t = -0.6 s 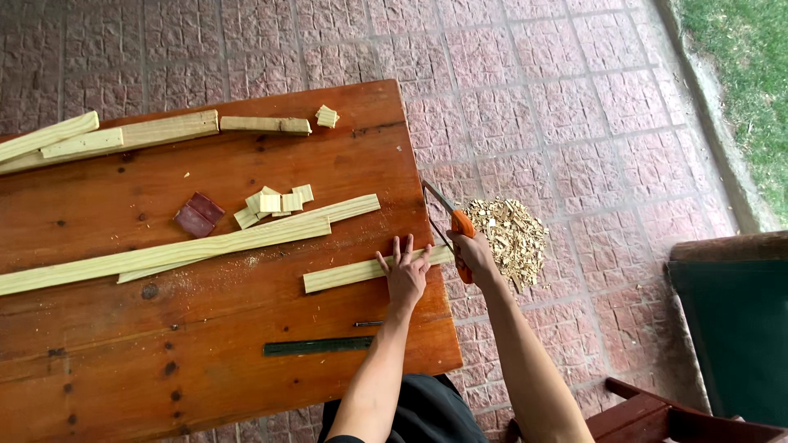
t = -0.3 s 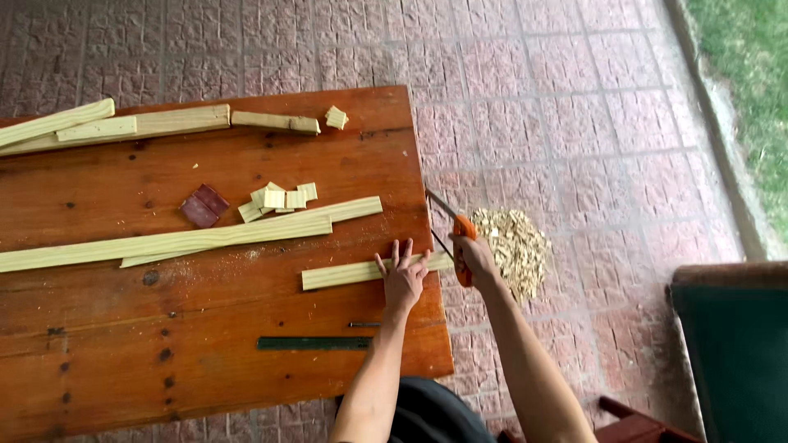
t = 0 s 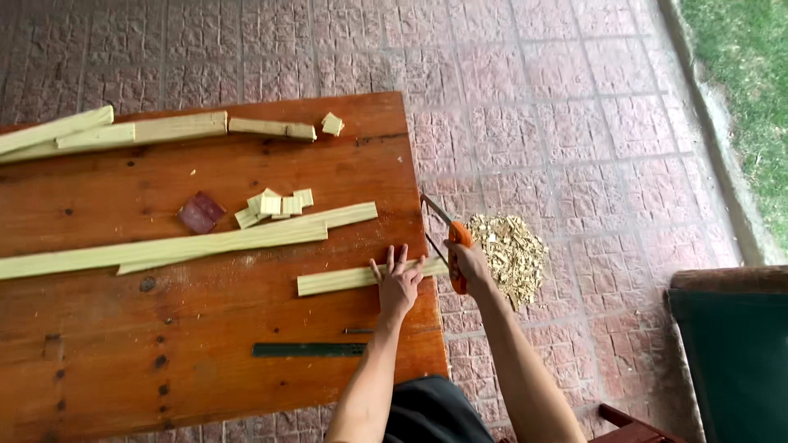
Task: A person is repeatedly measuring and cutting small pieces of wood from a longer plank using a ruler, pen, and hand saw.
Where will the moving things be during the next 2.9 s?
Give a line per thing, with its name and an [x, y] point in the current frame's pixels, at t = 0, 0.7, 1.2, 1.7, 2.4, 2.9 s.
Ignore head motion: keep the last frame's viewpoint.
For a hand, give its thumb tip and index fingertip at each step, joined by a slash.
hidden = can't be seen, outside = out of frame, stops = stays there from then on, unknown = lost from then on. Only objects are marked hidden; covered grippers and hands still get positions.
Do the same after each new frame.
right hand: [444, 237]/[450, 250] [441, 246]/[449, 260] [442, 248]/[448, 260] [461, 229]/[469, 241] [439, 238]/[442, 248] [457, 250]/[461, 261]

